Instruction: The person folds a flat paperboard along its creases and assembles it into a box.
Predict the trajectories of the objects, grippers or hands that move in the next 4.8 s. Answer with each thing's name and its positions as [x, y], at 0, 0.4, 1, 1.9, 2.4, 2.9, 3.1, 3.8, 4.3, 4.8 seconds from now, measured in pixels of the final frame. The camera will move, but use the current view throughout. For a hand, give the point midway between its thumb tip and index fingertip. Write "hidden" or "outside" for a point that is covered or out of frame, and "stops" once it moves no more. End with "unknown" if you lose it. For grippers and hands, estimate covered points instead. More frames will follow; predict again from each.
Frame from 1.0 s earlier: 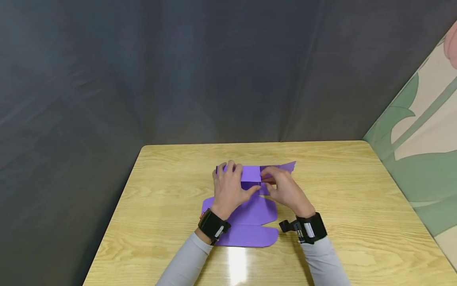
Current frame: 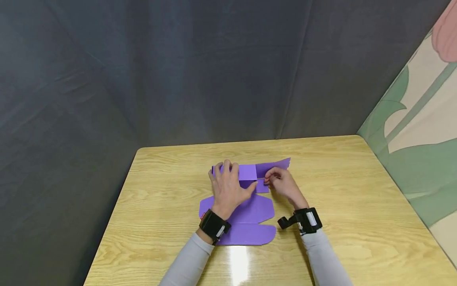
right hand: [273, 178] [274, 175] [272, 175] [266, 173] [264, 174] [264, 174] [264, 174] [264, 174] [266, 175] [287, 160]

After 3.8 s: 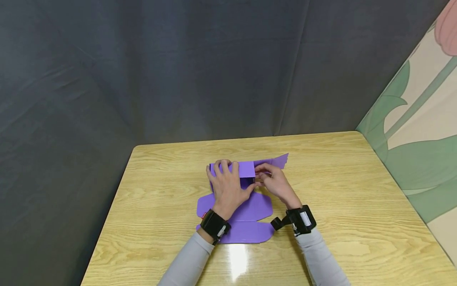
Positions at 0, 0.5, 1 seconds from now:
right hand: [262, 172] [264, 173] [286, 158]

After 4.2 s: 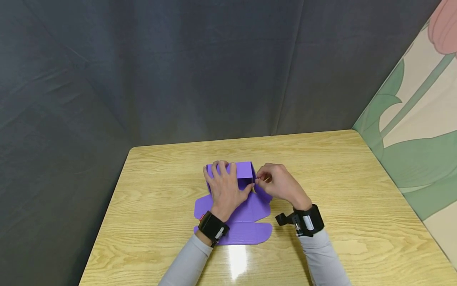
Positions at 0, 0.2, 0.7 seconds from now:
left hand: [248, 176] [247, 177] [232, 171]

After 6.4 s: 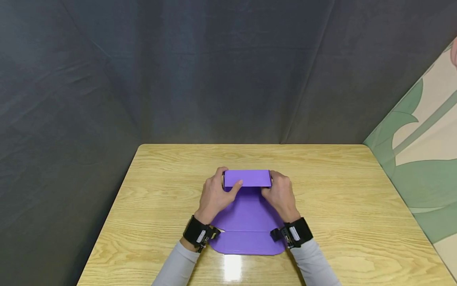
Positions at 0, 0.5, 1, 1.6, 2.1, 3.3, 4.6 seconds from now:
purple paperboard box: [247, 207] [247, 207] [248, 207] [248, 207] [252, 210] [254, 182] [248, 161]
left hand: [240, 175] [240, 176] [240, 176] [241, 177] [247, 183] [230, 171] [220, 165]
right hand: [272, 183] [273, 183] [274, 184] [274, 183] [276, 181] [291, 163] [275, 188]

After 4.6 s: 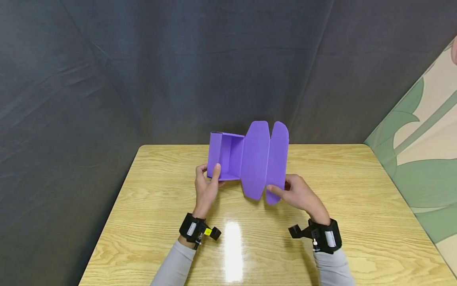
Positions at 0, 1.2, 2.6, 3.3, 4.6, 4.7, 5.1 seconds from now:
purple paperboard box: [248, 161] [254, 161] [253, 174] [251, 177] stops
left hand: [220, 166] [228, 168] [232, 178] [222, 168] stops
right hand: [275, 188] [294, 170] [296, 168] [293, 166] [291, 168] stops

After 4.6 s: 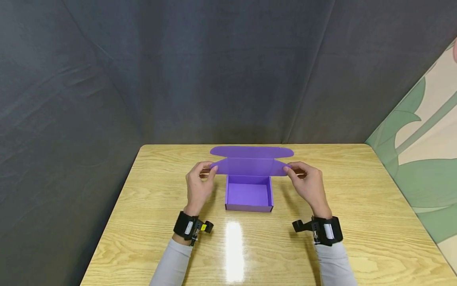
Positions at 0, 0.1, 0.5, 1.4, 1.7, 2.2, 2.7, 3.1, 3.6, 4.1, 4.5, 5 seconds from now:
left hand: [221, 166] [221, 166] [223, 167] [230, 170] [232, 170] [232, 169] [233, 171] [233, 172] [235, 173] [237, 175] [236, 179] [234, 182]
right hand: [291, 168] [291, 168] [290, 168] [284, 170] [282, 169] [280, 170] [280, 174] [279, 174] [278, 175] [280, 178] [281, 180] [279, 183]

